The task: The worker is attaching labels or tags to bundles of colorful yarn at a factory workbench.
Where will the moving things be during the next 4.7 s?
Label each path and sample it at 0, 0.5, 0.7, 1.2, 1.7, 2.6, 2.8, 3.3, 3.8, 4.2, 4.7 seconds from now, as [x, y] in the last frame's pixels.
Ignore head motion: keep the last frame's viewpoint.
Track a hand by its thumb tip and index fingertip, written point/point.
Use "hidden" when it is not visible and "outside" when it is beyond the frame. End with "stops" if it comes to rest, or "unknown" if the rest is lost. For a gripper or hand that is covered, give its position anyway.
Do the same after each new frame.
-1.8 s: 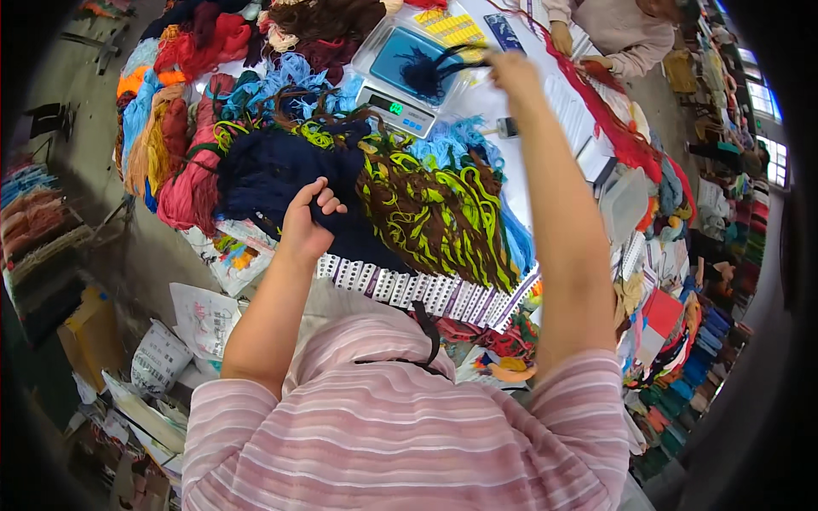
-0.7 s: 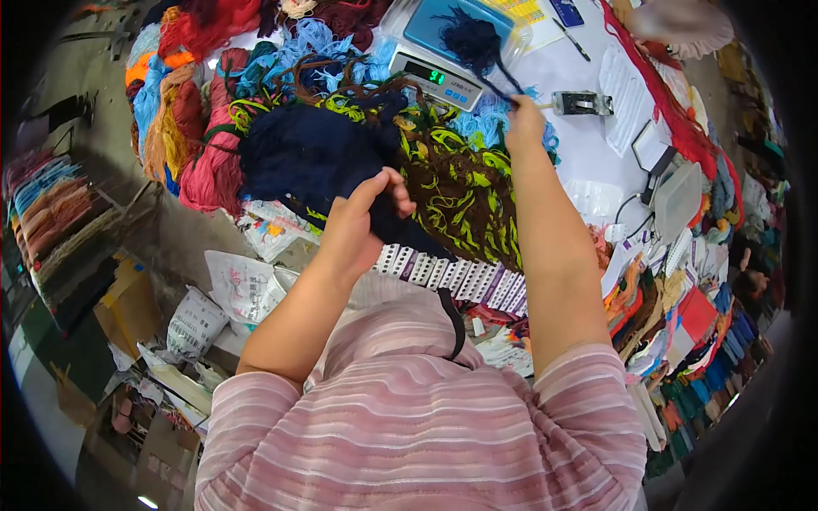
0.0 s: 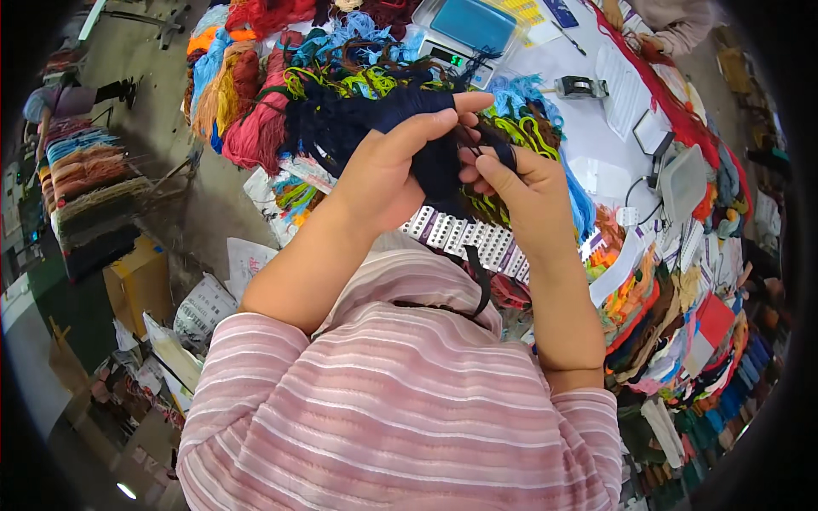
large navy yarn hank: [390, 125] [406, 169] [413, 180] [443, 197] [432, 180] [445, 187] [456, 187] [465, 162] [468, 158] [474, 188] [386, 133]
small navy yarn bundle: [492, 128] [516, 194] [527, 208] [550, 223] [579, 178] hidden hidden hidden hidden hidden hidden
small navy yarn bundle: hidden hidden hidden hidden hidden hidden hidden hidden [548, 206] [593, 210] [602, 232]
left hand: [441, 112]/[480, 101] [495, 201]/[517, 159] [503, 213]/[525, 171] [514, 225]/[546, 193] [440, 167]/[452, 185] [516, 204]/[563, 187] [522, 233]/[562, 211] [503, 218]/[550, 157] [509, 224]/[552, 185] [459, 240]/[476, 213] [159, 68]/[153, 88]
right hand: [480, 161]/[469, 157] [517, 223]/[494, 217] [527, 235]/[504, 232] [512, 242]/[514, 226] [706, 226]/[693, 216] [503, 229]/[505, 209] [501, 232]/[510, 213] [525, 213]/[529, 203] [538, 217]/[538, 207] [647, 193]/[635, 208] [695, 312]/[693, 320]

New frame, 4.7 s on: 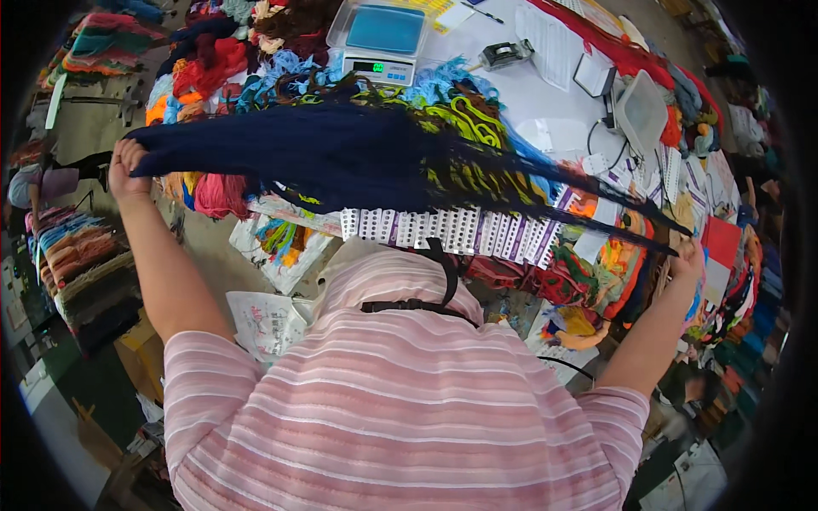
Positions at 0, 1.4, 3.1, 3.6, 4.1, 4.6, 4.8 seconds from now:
large navy yarn hank: [326, 151] [305, 128] [264, 147] [252, 114] [275, 110] stops
small navy yarn bundle: [569, 185] [408, 92] outside [368, 19] [368, 19] [374, 21] [380, 16]
left hand: [120, 141]/[118, 158] [350, 140]/[412, 120] [285, 146]/[289, 141] [277, 113]/[285, 107] [322, 106]/[340, 101] [313, 116]/[330, 112] [316, 111]/[332, 107]
right hand: [693, 234]/[693, 242] [472, 108]/[455, 126] outside [458, 80]/[455, 85] [432, 58]/[434, 66] [429, 59]/[432, 66] [448, 51]/[446, 56]

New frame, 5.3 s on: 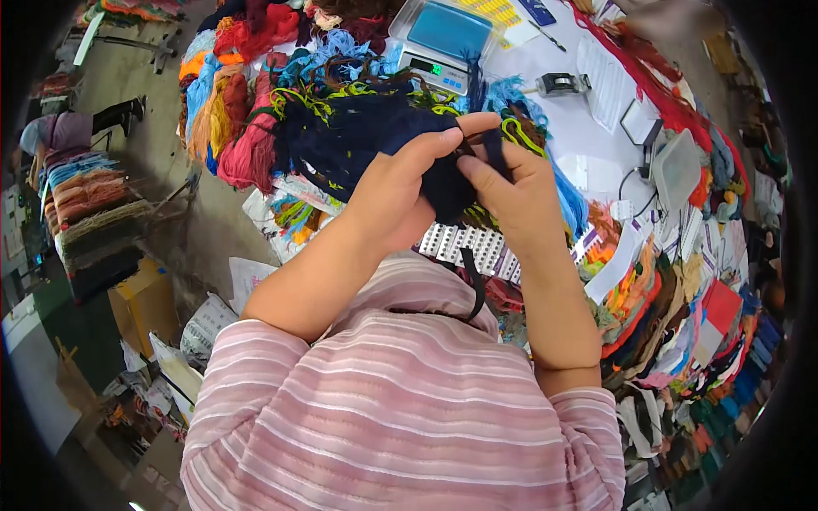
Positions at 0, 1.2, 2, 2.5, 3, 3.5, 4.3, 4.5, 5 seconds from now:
large navy yarn hank: [377, 138] [404, 209] [383, 192] [347, 198] [352, 189] [390, 161] [404, 139] [410, 140] [359, 147]
small navy yarn bundle: [488, 128] [526, 268] [496, 267] [515, 171] hidden hidden hidden hidden hidden
small navy yarn bundle: hidden hidden hidden hidden hidden hidden [496, 158] [503, 157] [607, 222]
left hand: [447, 131]/[490, 124] [486, 240]/[518, 200] [459, 222]/[482, 208] [392, 156]/[426, 138] [420, 154]/[487, 121] [449, 219]/[492, 167] [458, 189]/[495, 128] [468, 189]/[501, 133] [136, 124]/[140, 107]
right hand: [463, 168]/[462, 161] [505, 247]/[494, 232] [512, 233]/[502, 225] [611, 135]/[571, 125] [467, 212]/[483, 190] [469, 213]/[473, 209] [493, 179]/[483, 177] [516, 172]/[499, 181] [681, 250]/[680, 266]

